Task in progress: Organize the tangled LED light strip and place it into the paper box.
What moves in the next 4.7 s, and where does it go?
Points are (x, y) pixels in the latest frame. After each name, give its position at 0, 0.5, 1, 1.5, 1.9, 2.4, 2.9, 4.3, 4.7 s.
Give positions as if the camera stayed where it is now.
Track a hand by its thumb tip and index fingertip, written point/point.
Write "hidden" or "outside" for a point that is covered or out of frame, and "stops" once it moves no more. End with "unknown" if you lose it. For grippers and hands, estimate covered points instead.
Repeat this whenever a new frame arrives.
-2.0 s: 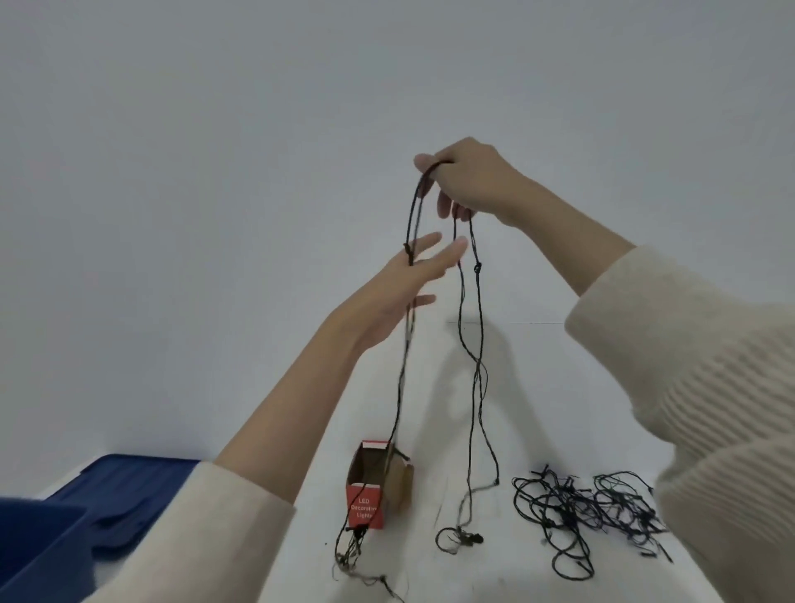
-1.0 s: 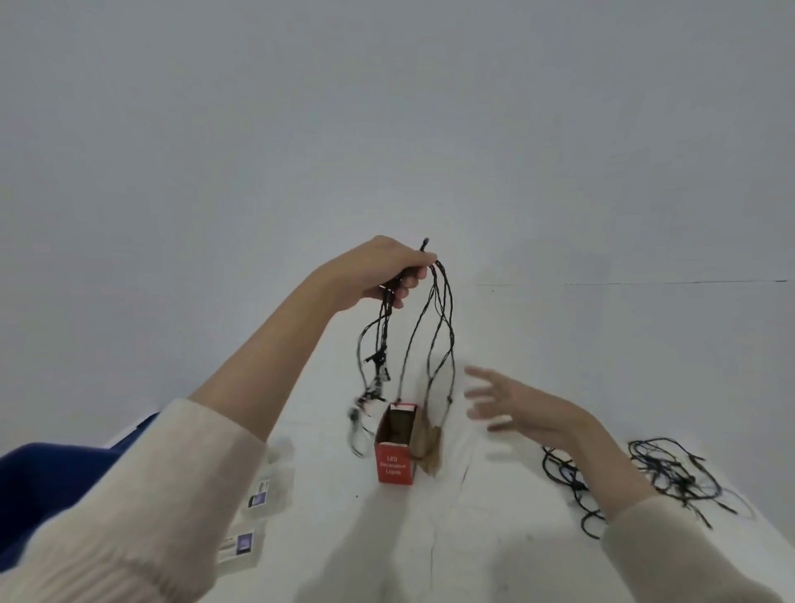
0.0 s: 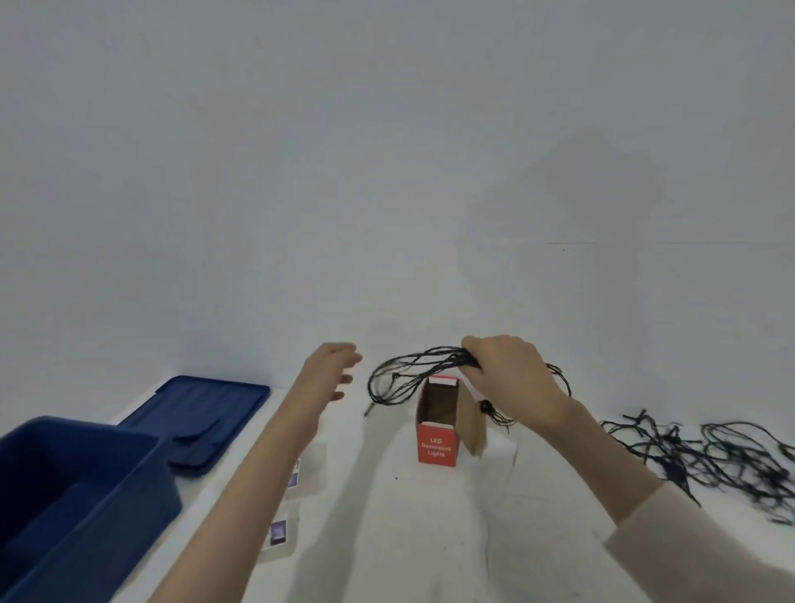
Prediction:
black LED light string: (445, 368) (387, 366) (387, 359) (382, 358) (371, 342) (439, 420) (398, 452) hidden (434, 445)
tangled black LED light string: (702, 463) (702, 463) (702, 463) (702, 463) (702, 463) (702, 463) (702, 463) (702, 463) (667, 469)
red cardboard LED lights box: (443, 423) (443, 423) (443, 423) (443, 423) (435, 409) (430, 476) (421, 477) (418, 441) (437, 455)
left hand: (362, 351)/(365, 349) (433, 328)/(418, 308) (425, 381)/(422, 401) (408, 342)/(413, 344) (388, 319)/(392, 332) (458, 434)/(465, 427) (431, 476)/(442, 482) (463, 430)/(460, 432) (581, 435)/(590, 391)
right hand: (458, 349)/(471, 356) (409, 340)/(394, 347) (425, 355)/(428, 361) (405, 371)/(393, 363) (410, 419)/(417, 410) (482, 455)/(462, 464) (440, 454)/(439, 453) (630, 487)/(657, 461) (631, 431)/(635, 439)

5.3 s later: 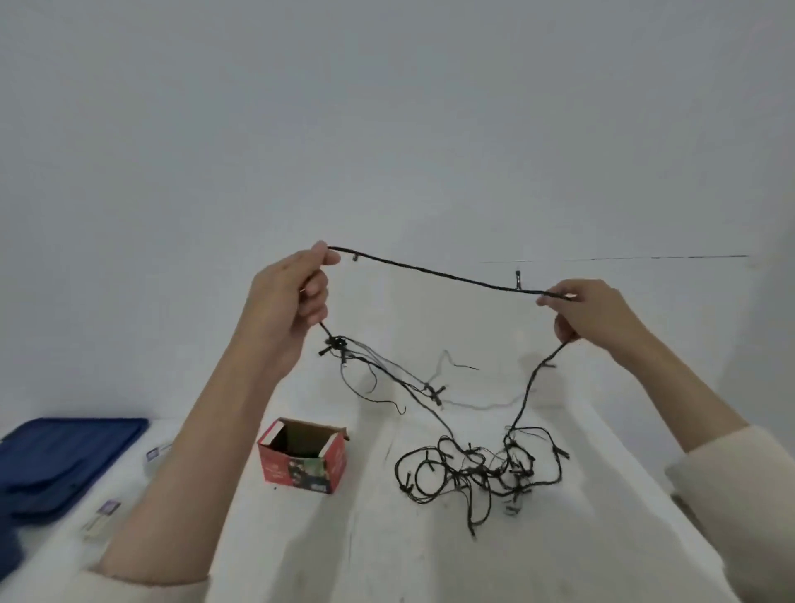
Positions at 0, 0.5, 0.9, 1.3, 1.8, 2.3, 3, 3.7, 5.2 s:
tangled black LED light string: (466, 435) (482, 462) (488, 442) (418, 371) (450, 406) (459, 431) (476, 395) (482, 379) (456, 386)
left hand: (326, 243)/(338, 260) (288, 273)/(299, 289) (516, 260)/(517, 275) (451, 112)/(456, 152) (375, 254)/(370, 274) (387, 183)/(388, 188) (419, 177)/(413, 179) (413, 170)/(413, 169) (458, 182)/(451, 196)
right hand: (548, 298)/(538, 304) (510, 248)/(531, 257) (485, 50)/(503, 54) (440, 107)/(436, 174) (624, 22)/(612, 47) (479, 135)/(480, 158) (493, 150)/(513, 179) (531, 122)/(561, 152) (450, 221)/(466, 259)

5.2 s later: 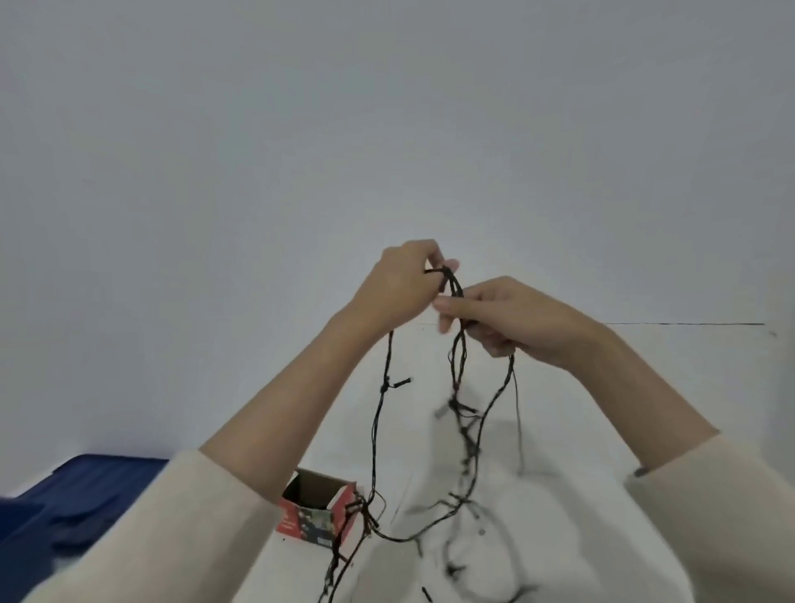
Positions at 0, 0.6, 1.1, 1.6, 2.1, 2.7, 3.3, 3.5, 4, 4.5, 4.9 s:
tangled black LED light string: (441, 441) (454, 423) (480, 434) (541, 439) (501, 507) outside outside outside (518, 522) (495, 540) (491, 576)
left hand: (446, 264)/(441, 275) (374, 277)/(377, 309) (422, 312)/(414, 314) (377, 332)/(384, 344) (442, 385)/(444, 398) (469, 527)/(486, 518) outside (446, 516)/(439, 525) (407, 426)/(403, 443) (399, 374)/(407, 398) (455, 367)/(439, 412)
right hand: (433, 299)/(446, 329) (518, 308)/(530, 317) (504, 252)/(523, 276) (519, 264)/(521, 292) (513, 330)/(528, 360) (455, 551)/(450, 465) (509, 483)/(504, 504) (496, 457)/(485, 471) (524, 342)/(516, 359) (477, 363)/(472, 381) (417, 414)/(434, 411)

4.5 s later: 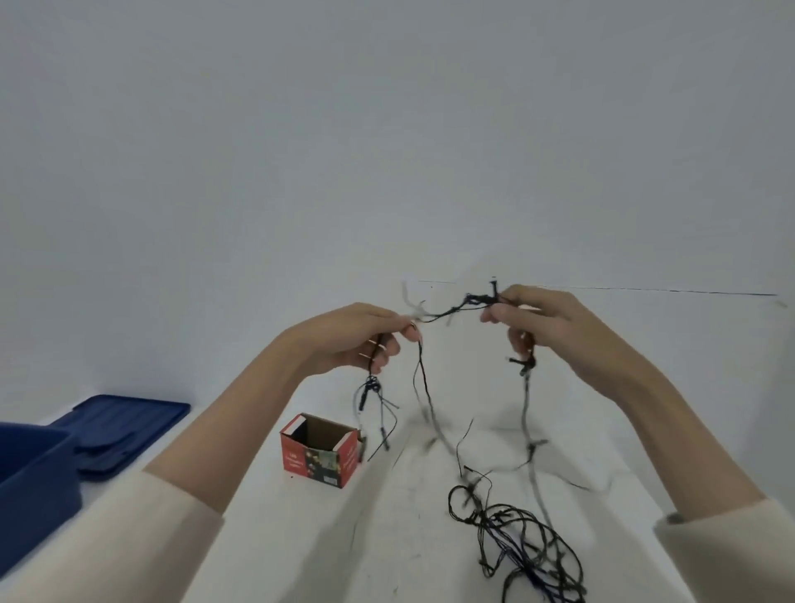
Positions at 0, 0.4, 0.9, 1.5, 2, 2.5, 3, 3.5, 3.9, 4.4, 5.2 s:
tangled black LED light string: (497, 472) (492, 502) (467, 432) (477, 348) (422, 359) (458, 332) (513, 319) (410, 386) (509, 367) (480, 397) (427, 301)
left hand: (411, 319)/(417, 343) (467, 313)/(449, 356) (433, 239)/(419, 262) (415, 205)/(412, 221) (388, 234)/(396, 259) (457, 291)/(460, 301) (352, 300)/(352, 309) (369, 233)/(367, 255) (279, 359)/(280, 368) (415, 296)/(417, 298) (494, 177)/(454, 155)
right hand: (489, 308)/(484, 325) (428, 356)/(444, 354) (442, 502)/(447, 508) (421, 218)/(448, 220) (472, 220)/(467, 240) (467, 83)/(449, 117) (563, 179)/(540, 182) (427, 240)/(424, 259) (577, 197)/(566, 203) (473, 226)/(456, 220) (431, 19)/(438, 64)

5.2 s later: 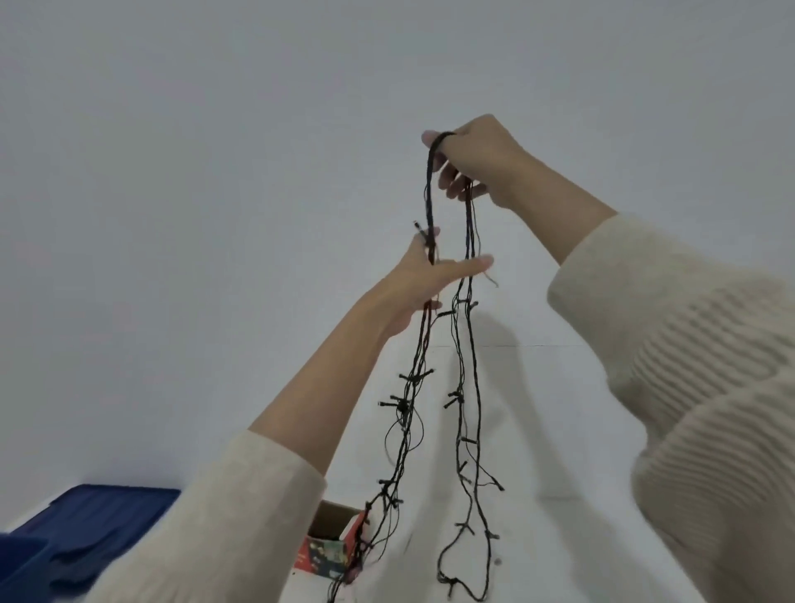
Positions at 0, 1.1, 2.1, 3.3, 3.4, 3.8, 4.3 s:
tangled black LED light string: (435, 379) (389, 423) (405, 419) (300, 442) (296, 444) (288, 440) (289, 459)
left hand: (492, 262)/(450, 238) (394, 322)/(402, 317) (329, 365)/(322, 348) (319, 435)/(333, 425) (311, 444)/(321, 442) (279, 443)/(298, 452) (286, 427)/(291, 423)
right hand: (424, 130)/(433, 166) (450, 530)/(448, 507) (427, 430)/(438, 453) (295, 392)/(295, 401) (296, 389)/(292, 405) (331, 424)/(315, 424) (290, 459)/(286, 452)

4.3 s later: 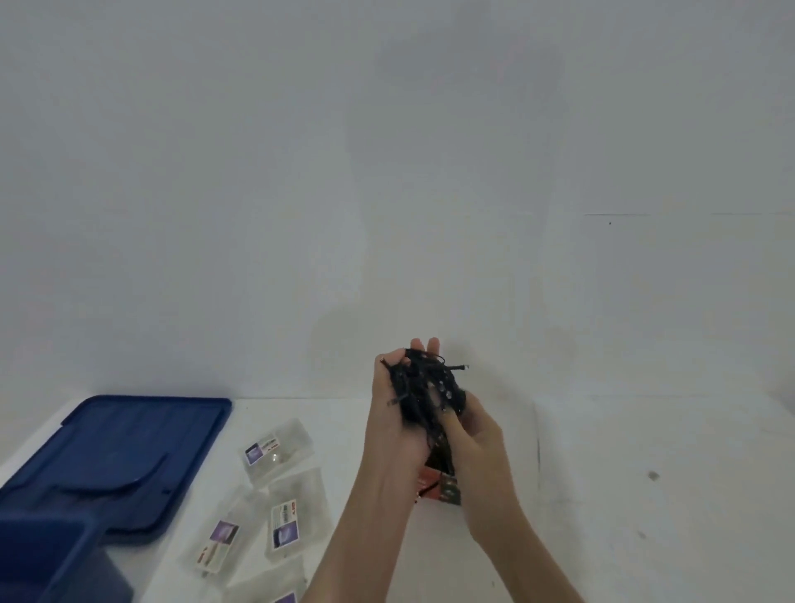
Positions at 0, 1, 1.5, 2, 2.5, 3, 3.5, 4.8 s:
tangled black LED light string: (426, 395) (467, 462) (455, 456) (429, 452) (457, 463) (427, 465) (435, 464) hidden
red cardboard LED lights box: (439, 482) (439, 482) (447, 474) (445, 464) stops
left hand: (407, 346)/(420, 344) (463, 461)/(480, 464) (452, 463)/(462, 459) (435, 495)/(391, 500) (439, 447)/(442, 455) (448, 451)/(452, 458) (436, 439)/(438, 445) (416, 471)/(424, 456)
right hand: (430, 396)/(418, 385) (479, 445)/(468, 433) (457, 447)/(451, 449) (453, 452)/(449, 458) (475, 454)/(467, 467) (443, 474)/(432, 474) (460, 458)/(456, 462) (472, 488)/(467, 463)

